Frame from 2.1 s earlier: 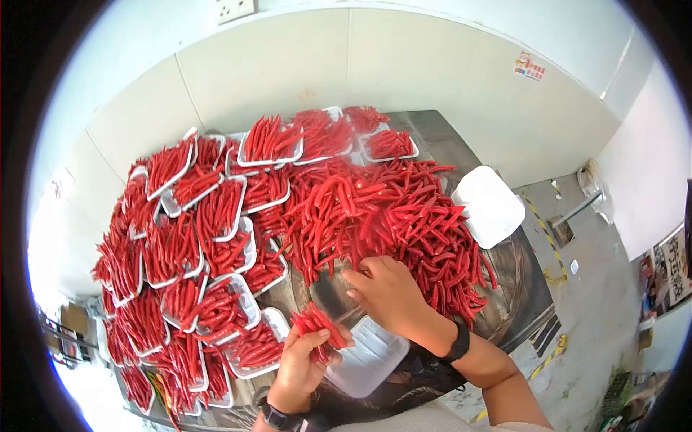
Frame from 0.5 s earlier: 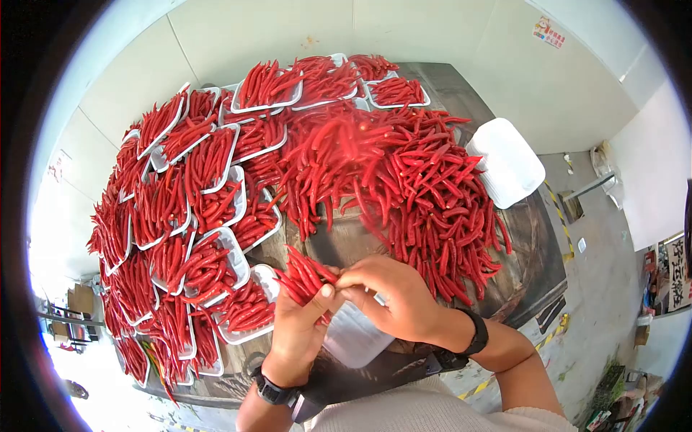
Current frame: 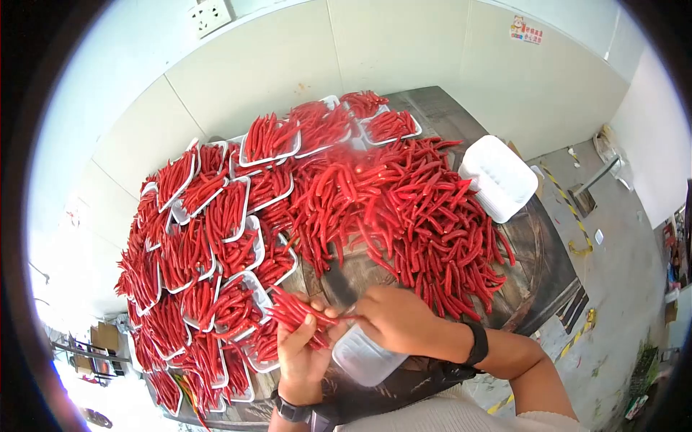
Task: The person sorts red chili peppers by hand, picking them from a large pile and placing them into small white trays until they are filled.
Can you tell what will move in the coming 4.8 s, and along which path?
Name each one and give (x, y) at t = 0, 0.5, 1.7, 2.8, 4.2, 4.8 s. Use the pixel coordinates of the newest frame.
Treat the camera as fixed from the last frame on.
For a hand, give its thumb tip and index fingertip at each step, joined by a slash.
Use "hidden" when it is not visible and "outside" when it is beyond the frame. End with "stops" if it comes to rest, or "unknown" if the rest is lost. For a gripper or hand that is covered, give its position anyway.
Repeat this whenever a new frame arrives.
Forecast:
bunch of red chili peppers: (299, 315) (339, 319) (364, 326) (338, 321) (336, 311) (335, 298)
small white plastic tray: (370, 350) (370, 350) (358, 324) (364, 339) (362, 321) (365, 321)
left hand: (311, 319)/(303, 296) (340, 314)/(352, 303) (385, 345)/(336, 293) (312, 340)/(312, 329) (346, 341)/(326, 316) (339, 337)/(317, 318)
right hand: (362, 328)/(366, 318) (354, 323)/(361, 311) (346, 354)/(355, 326) (325, 316)/(343, 306) (352, 324)/(351, 305) (381, 272)/(381, 263)

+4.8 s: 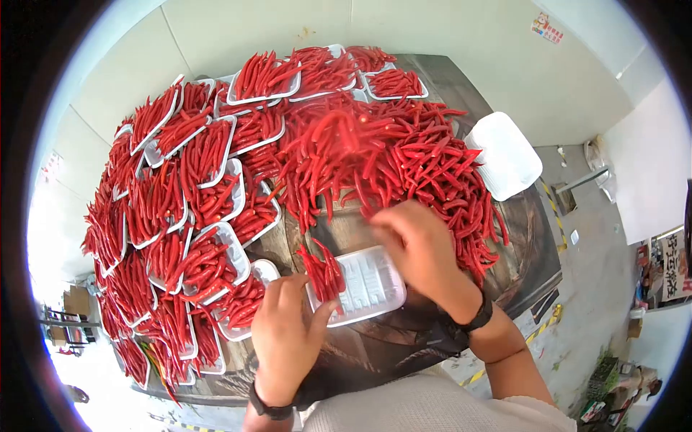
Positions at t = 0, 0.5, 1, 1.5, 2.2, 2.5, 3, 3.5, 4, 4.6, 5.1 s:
bunch of red chili peppers: hidden hidden (329, 273) (319, 272) (318, 283) (321, 285) (308, 277) (313, 281) (304, 276) (311, 279) (299, 278)
left hand: (327, 305)/(304, 282) (327, 285)/(331, 272) (330, 286)/(339, 296) (316, 279)/(331, 265) (331, 288)/(341, 301) (334, 291)/(350, 293) (314, 285)/(328, 268) (334, 287)/(343, 287) (313, 283)/(322, 266) (329, 287)/(340, 280) (314, 285)/(321, 270)
right hand: (380, 234)/(382, 224) (385, 234)/(384, 223) (366, 231)/(368, 219) (341, 298)/(339, 285) (401, 191)/(402, 186) (403, 189)/(403, 180) (354, 282)/(347, 275) (459, 160)/(464, 150) (349, 278)/(342, 263) (415, 199)/(420, 191) (397, 214)/(398, 189)

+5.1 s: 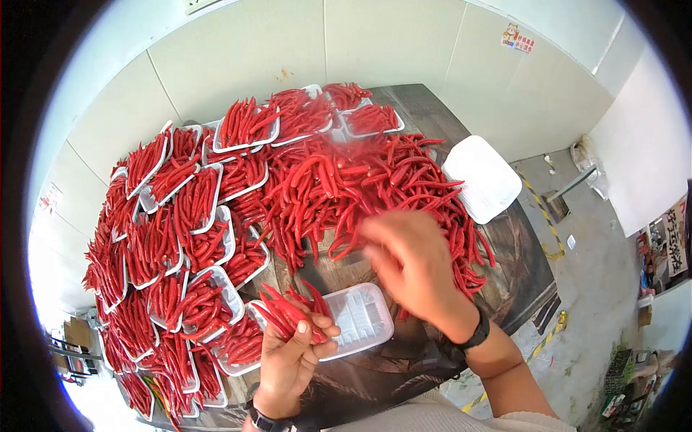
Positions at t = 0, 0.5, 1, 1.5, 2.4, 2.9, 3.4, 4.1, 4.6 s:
bunch of red chili peppers: (288, 316) (294, 314) (294, 318) (286, 310) (283, 310) (294, 319) (269, 318) (297, 317) (294, 314)
left hand: (301, 322)/(307, 308) (309, 323)/(317, 308) (312, 329)/(318, 320) (293, 318)/(307, 304) (297, 323)/(306, 306) (312, 327)/(320, 315) (287, 319)/(294, 310) (317, 333)/(315, 317) (306, 322)/(316, 308)
right hand: (373, 252)/(370, 229) (359, 307)/(361, 297) (392, 229)/(387, 215) (332, 343)/(318, 334) (321, 333)/(320, 319) (374, 228)/(372, 216) (370, 256)/(376, 243) (393, 196)/(391, 172) (359, 287)/(350, 273)

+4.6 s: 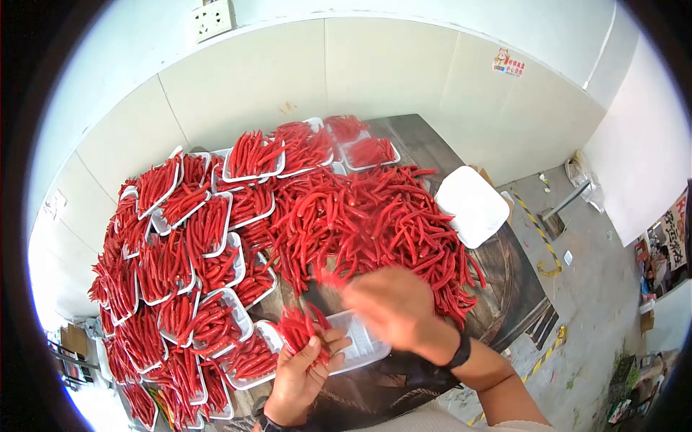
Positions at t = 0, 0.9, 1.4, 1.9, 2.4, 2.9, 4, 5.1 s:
left hand: (312, 338)/(321, 327) (312, 338)/(320, 327) (313, 342)/(314, 328) (326, 347)/(327, 327) (331, 355)/(326, 336) (326, 351)/(327, 337) (320, 351)/(315, 335) (318, 349)/(317, 333)
right hand: (359, 308)/(352, 295) (371, 271)/(371, 262) (396, 250)/(402, 242) (329, 337)/(333, 326) (392, 276)/(400, 270) (387, 270)/(394, 263) (375, 268)/(379, 260) (375, 265)/(382, 259)

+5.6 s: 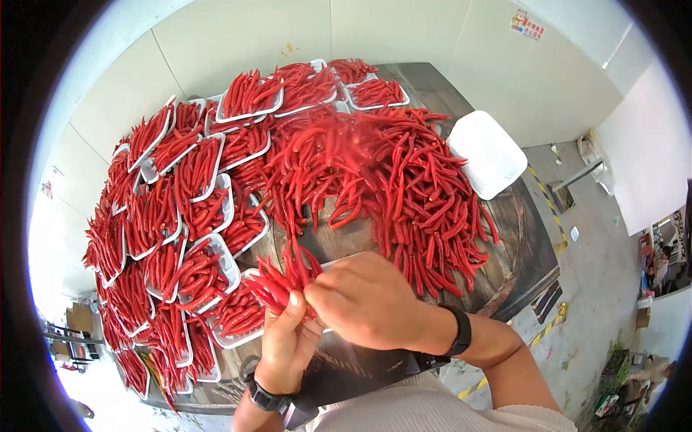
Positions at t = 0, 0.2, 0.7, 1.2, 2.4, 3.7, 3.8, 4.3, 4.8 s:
bunch of red chili peppers: (281, 286) (279, 281) (272, 289) (263, 288) (275, 283) (272, 288) (276, 288) (293, 288) (284, 284)
left hand: (289, 294)/(301, 272) (292, 298)/(300, 272) (297, 308)/(294, 281) (295, 298)/(281, 276) (297, 287)/(298, 268) (308, 297)/(304, 281) (309, 300)/(306, 284) (326, 310)/(315, 280) (310, 299)/(309, 282)
right hand: (324, 295)/(318, 286) (321, 309)/(312, 291) (394, 213)/(390, 207) (357, 236)/(357, 217) (324, 288)/(323, 276) (365, 226)/(362, 216) (367, 226)/(363, 216) (334, 296)/(333, 282) (394, 204)/(390, 198)

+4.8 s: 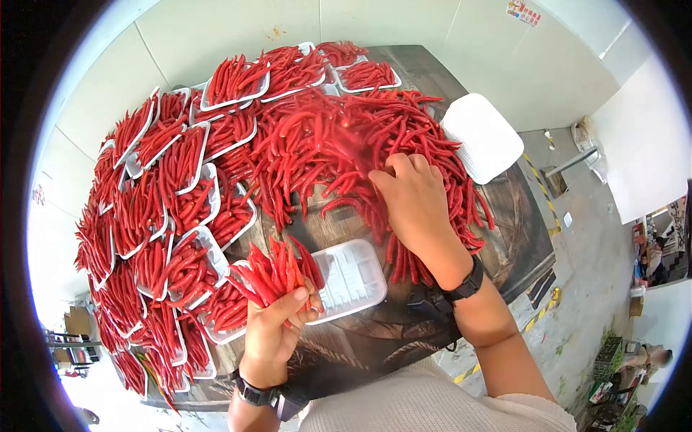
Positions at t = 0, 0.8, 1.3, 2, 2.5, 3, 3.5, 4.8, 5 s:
bunch of red chili peppers: (274, 276) (264, 279) (275, 277) (278, 278) (279, 281) (287, 286) (282, 289) (278, 292) (259, 293)
single red chili pepper: hidden hidden hidden (362, 192) (369, 230) (666, 199) hidden hidden hidden
left hand: (301, 292)/(300, 274) (295, 286)/(292, 267) (312, 292)/(299, 268) (306, 301)/(302, 274) (303, 303)/(302, 279) (311, 313)/(305, 278) (313, 319)/(304, 278) (321, 326)/(301, 284) (307, 308)/(279, 271)
right hand: (387, 189)/(382, 183) (322, 258)/(320, 247) (317, 259)/(316, 252) (376, 188)/(379, 167) (390, 219)/(382, 208) (658, 222)/(669, 232) (422, 140)/(418, 131) (444, 157)/(451, 151) (394, 207)/(386, 192)

